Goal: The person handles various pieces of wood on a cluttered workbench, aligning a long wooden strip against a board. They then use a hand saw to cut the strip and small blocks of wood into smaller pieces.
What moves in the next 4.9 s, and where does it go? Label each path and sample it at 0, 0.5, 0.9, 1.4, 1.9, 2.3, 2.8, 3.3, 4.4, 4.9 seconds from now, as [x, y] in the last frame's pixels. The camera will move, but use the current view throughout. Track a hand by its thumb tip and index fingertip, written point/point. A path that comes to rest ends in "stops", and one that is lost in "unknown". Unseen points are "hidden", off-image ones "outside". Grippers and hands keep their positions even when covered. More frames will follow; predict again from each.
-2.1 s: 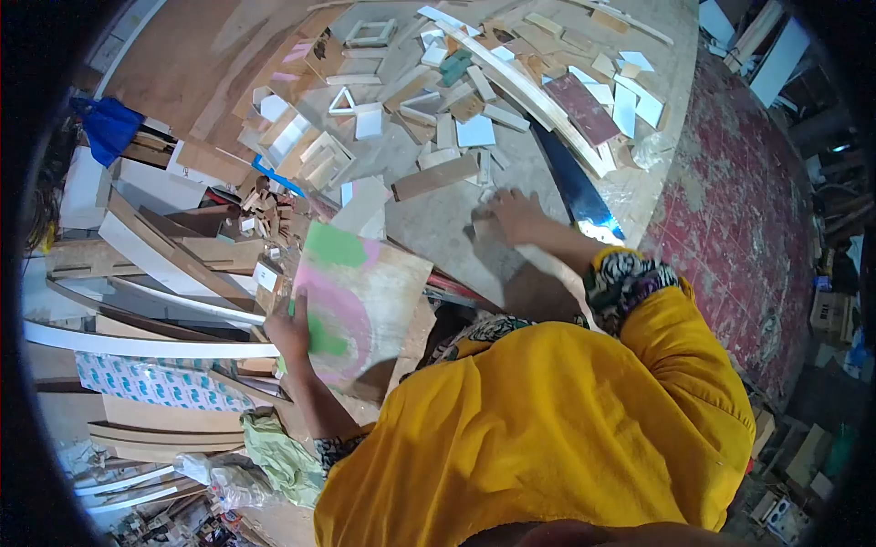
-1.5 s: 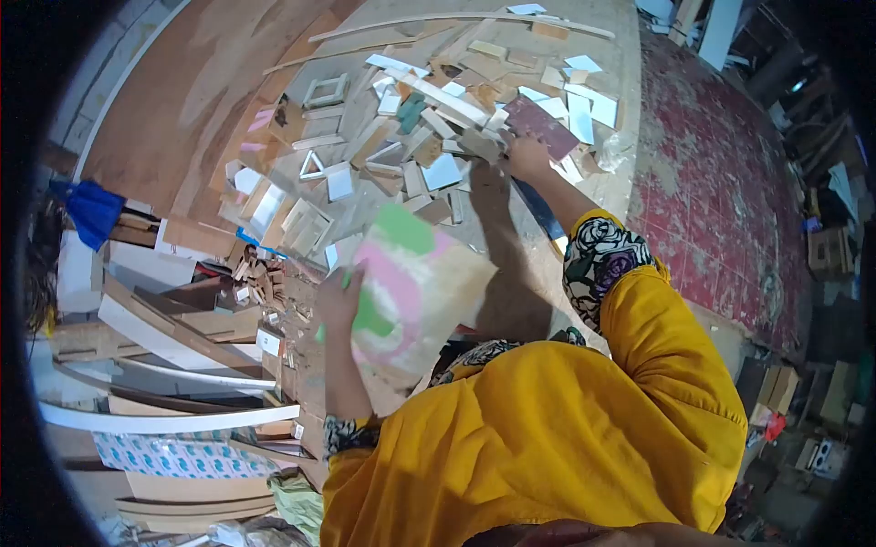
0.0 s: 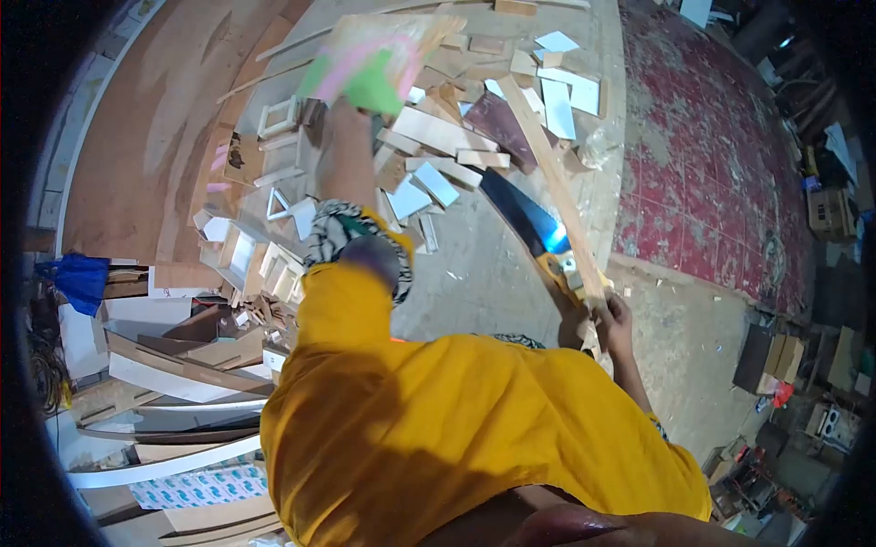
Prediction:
plywood panel with pink and green paint: [376, 60] [400, 61] stops
long pale wooden strip: [564, 205] [490, 130] [427, 229] [470, 308] [498, 276] [476, 259] [428, 238] [411, 227] [397, 160] [355, 170]
left hand: [338, 87]/[347, 81] [516, 200]/[501, 167] [425, 266]/[438, 250] [410, 381]/[424, 351] [337, 324]/[348, 313] [314, 288]/[313, 279] [290, 253]/[290, 246] [284, 226]/[284, 221] [269, 190]/[268, 186] [251, 198]/[249, 195]
right hand: [598, 306]/[595, 300] [498, 232]/[510, 218] [489, 236]/[469, 198] [521, 244]/[513, 238] [563, 254]/[558, 247] [534, 251]/[523, 241] [475, 234]/[468, 225] [453, 229]/[456, 221] [415, 159]/[424, 155] [354, 166]/[357, 160]

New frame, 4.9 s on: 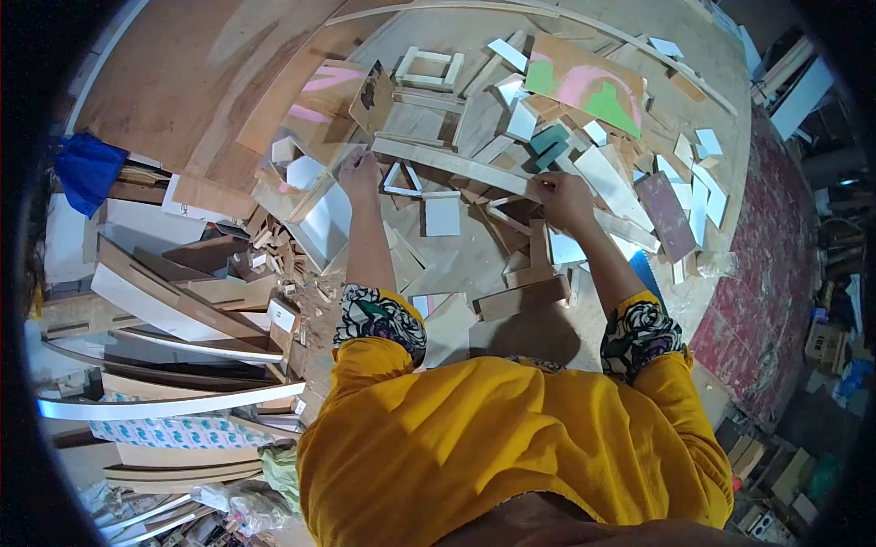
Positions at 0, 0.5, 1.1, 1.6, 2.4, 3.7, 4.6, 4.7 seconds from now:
long pale wooden strip: [520, 185] [520, 182] [521, 187] [586, 159] stops
left hand: [369, 153]/[364, 146] [370, 150]/[362, 144] [367, 145]/[366, 139] [379, 129]/[376, 126] [374, 132]/[374, 126] [486, 352]/[495, 329] [452, 365]/[450, 346] [467, 340]/[464, 319]
right hand: [536, 187]/[536, 180] [530, 179]/[532, 174] [536, 184]/[539, 180] [605, 188]/[613, 184] [460, 128]/[465, 119] [528, 258]/[533, 216] [512, 225]/[512, 190] [522, 213]/[522, 188]

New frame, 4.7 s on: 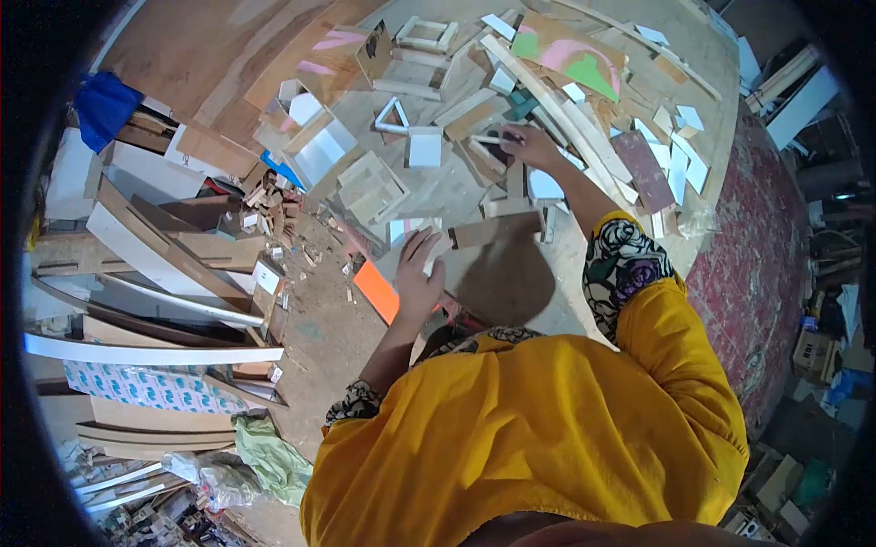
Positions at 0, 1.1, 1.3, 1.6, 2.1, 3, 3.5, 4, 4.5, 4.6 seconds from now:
short brown plank: [495, 228] [495, 228] [495, 228] [495, 228] [495, 228] [490, 230] [517, 225] [508, 249] [493, 252] [496, 254]
small pale wood block: [493, 139] [482, 136] [478, 150] [484, 156] [474, 174] [418, 236] stops
small pale wood block: [486, 156] [484, 162] [474, 179] [466, 183] [463, 198] [385, 256] [396, 252] stops
left hand: [439, 257]/[437, 233] [479, 158]/[452, 142] [466, 170]/[460, 159] [459, 179]/[462, 170] [457, 187]/[460, 184] [387, 248]/[390, 239] [391, 250]/[385, 237] [518, 250]/[513, 245] [489, 234]/[496, 238] [490, 239]/[497, 243]
right hand: [500, 149]/[501, 130] [496, 144]/[493, 123] [489, 155]/[486, 143] [496, 160]/[496, 147] [487, 188]/[492, 161] [517, 242]/[510, 219] [536, 245]/[537, 229] [528, 280]/[524, 257] [561, 216]/[563, 200] [550, 210]/[552, 174]

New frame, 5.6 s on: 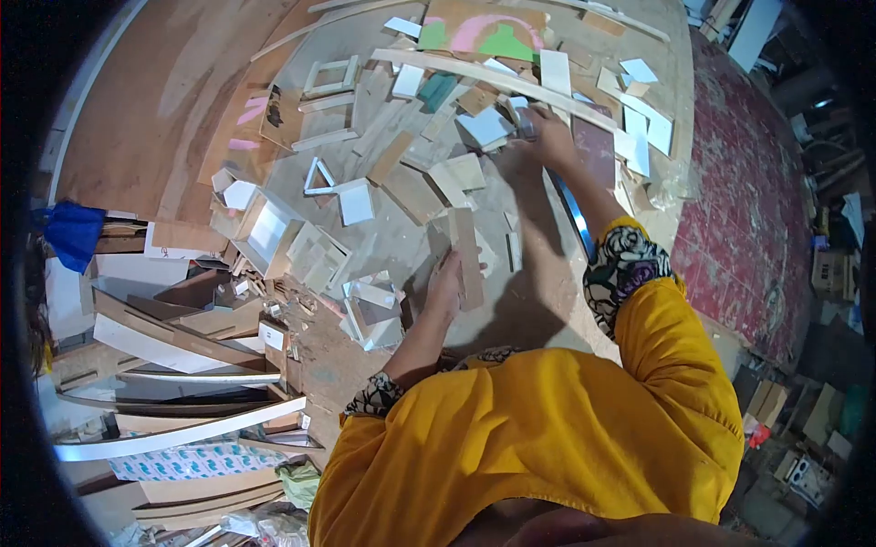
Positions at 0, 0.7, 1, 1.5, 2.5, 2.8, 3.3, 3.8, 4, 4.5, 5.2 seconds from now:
long pale wooden strip: [504, 79] [511, 85] [511, 85] [511, 85] [506, 80] [515, 89] [521, 84] [504, 171] [490, 185] [500, 258] [546, 290]
second long pale wooden strip: [501, 85] [508, 91] [508, 91] [508, 91] [501, 83] [510, 94] [515, 89] [499, 176] [485, 190] [493, 261] [539, 291]
short brown plank: [465, 258] [459, 299] [465, 317] [504, 256] [497, 171] stops
thin short wood offcut: [515, 252] [515, 252] [510, 250] [551, 284] [535, 216] stops
left hand: [456, 248]/[470, 243] [444, 283]/[459, 275] [446, 299]/[463, 289] [495, 239]/[495, 233] [538, 99]/[536, 74] [544, 108]/[542, 87] [541, 91]/[504, 75] [512, 142]/[517, 138] [480, 151]/[485, 144] [467, 229]/[468, 210] [513, 278]/[526, 263]
right hand: [514, 144]/[519, 110] [531, 259]/[542, 260] [515, 267]/[529, 261] [562, 286]/[565, 289] [583, 122]/[586, 106] [598, 128]/[594, 119] [602, 180]/[597, 188] [592, 268]/[567, 287] [614, 294]/[599, 282] [630, 333]/[622, 325] [641, 344]/[638, 343]

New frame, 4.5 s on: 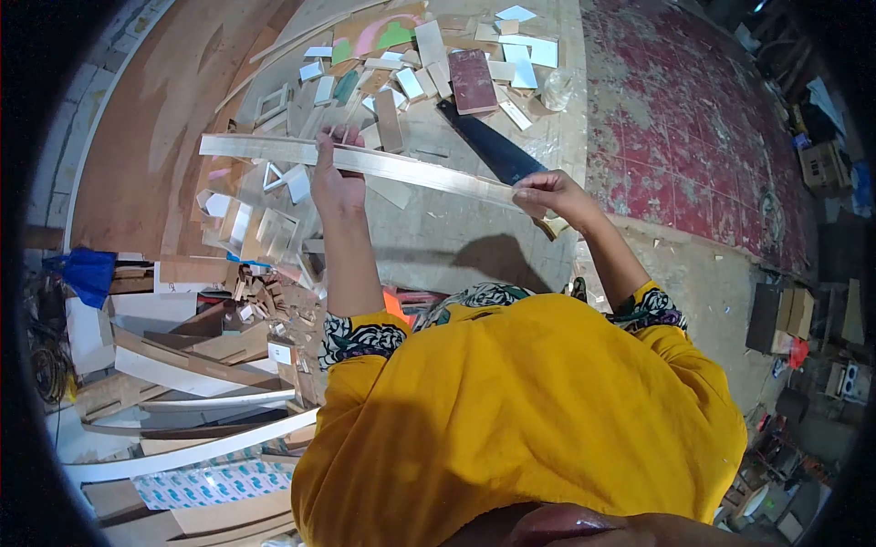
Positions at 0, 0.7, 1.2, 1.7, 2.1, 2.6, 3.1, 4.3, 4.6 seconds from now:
long pale wooden strip: [367, 161] [423, 181] [475, 206] [462, 222] [451, 236] [465, 250] [487, 256] [440, 242] [445, 232]
second long pale wooden strip: [365, 167] [422, 187] [474, 212] [462, 225] [451, 239] [463, 253] [485, 260] [438, 247] [443, 238]
left hand: [319, 137]/[326, 130] [365, 161]/[379, 153] [365, 163]/[381, 157] [343, 165]/[352, 162] [336, 158]/[342, 164] [368, 203]/[369, 197] [388, 219]/[390, 205] [476, 250]/[479, 238] [484, 244]/[486, 234]
right hand: [521, 196]/[512, 193] [563, 220]/[561, 222] [598, 261]/[594, 262] [589, 282]/[585, 282] [572, 306]/[569, 307] [564, 289]/[569, 289] [586, 295]/[588, 290] [528, 262]/[536, 257] [549, 258]/[555, 241]

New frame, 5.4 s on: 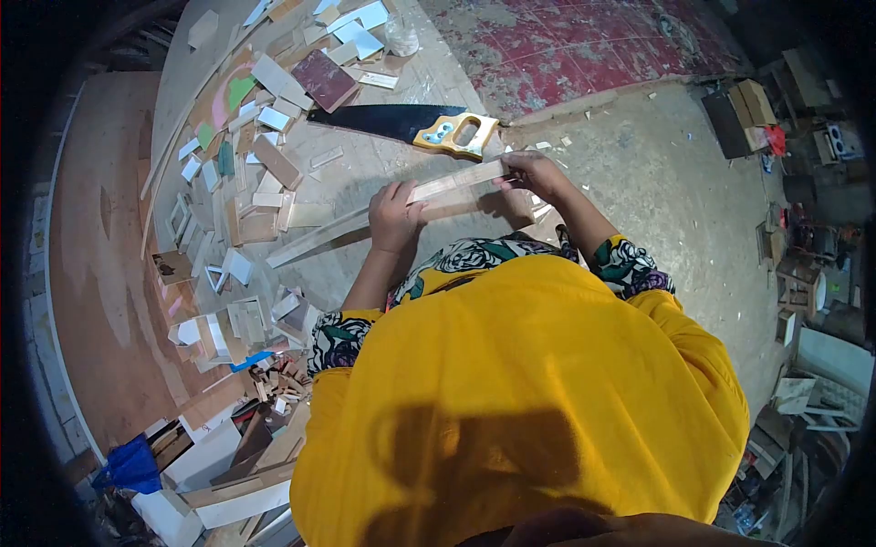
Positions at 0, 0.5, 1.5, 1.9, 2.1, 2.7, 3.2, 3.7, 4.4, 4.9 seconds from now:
long pale wooden strip: [383, 209] [381, 214] [381, 227] [384, 222] [382, 219] [381, 218] [384, 215] [373, 222] hidden hidden
short brown plank: [276, 161] [276, 161] [276, 161] [276, 161] [276, 161] [276, 161] [276, 161] [276, 161] [263, 181] hidden
long white plank: [281, 81] [281, 81] [281, 81] [281, 81] [281, 81] [281, 81] [281, 81] [281, 81] [281, 81] [248, 108]
left hand: [425, 205]/[416, 184] [420, 198]/[417, 190] [426, 216]/[423, 200] [421, 209]/[417, 193] [419, 205]/[416, 189] [418, 203]/[411, 187] [417, 203]/[410, 187] [412, 202]/[407, 186] [286, 148]/[255, 138] [284, 139]/[260, 123]
right hand: [506, 157]/[496, 163] [493, 181]/[488, 170] [491, 186]/[486, 166] [483, 176]/[478, 157] [482, 171]/[476, 151] [450, 170]/[450, 164] [443, 151]/[444, 150] [416, 119]/[431, 127] [331, 75]/[346, 71] [264, 118]/[263, 94]

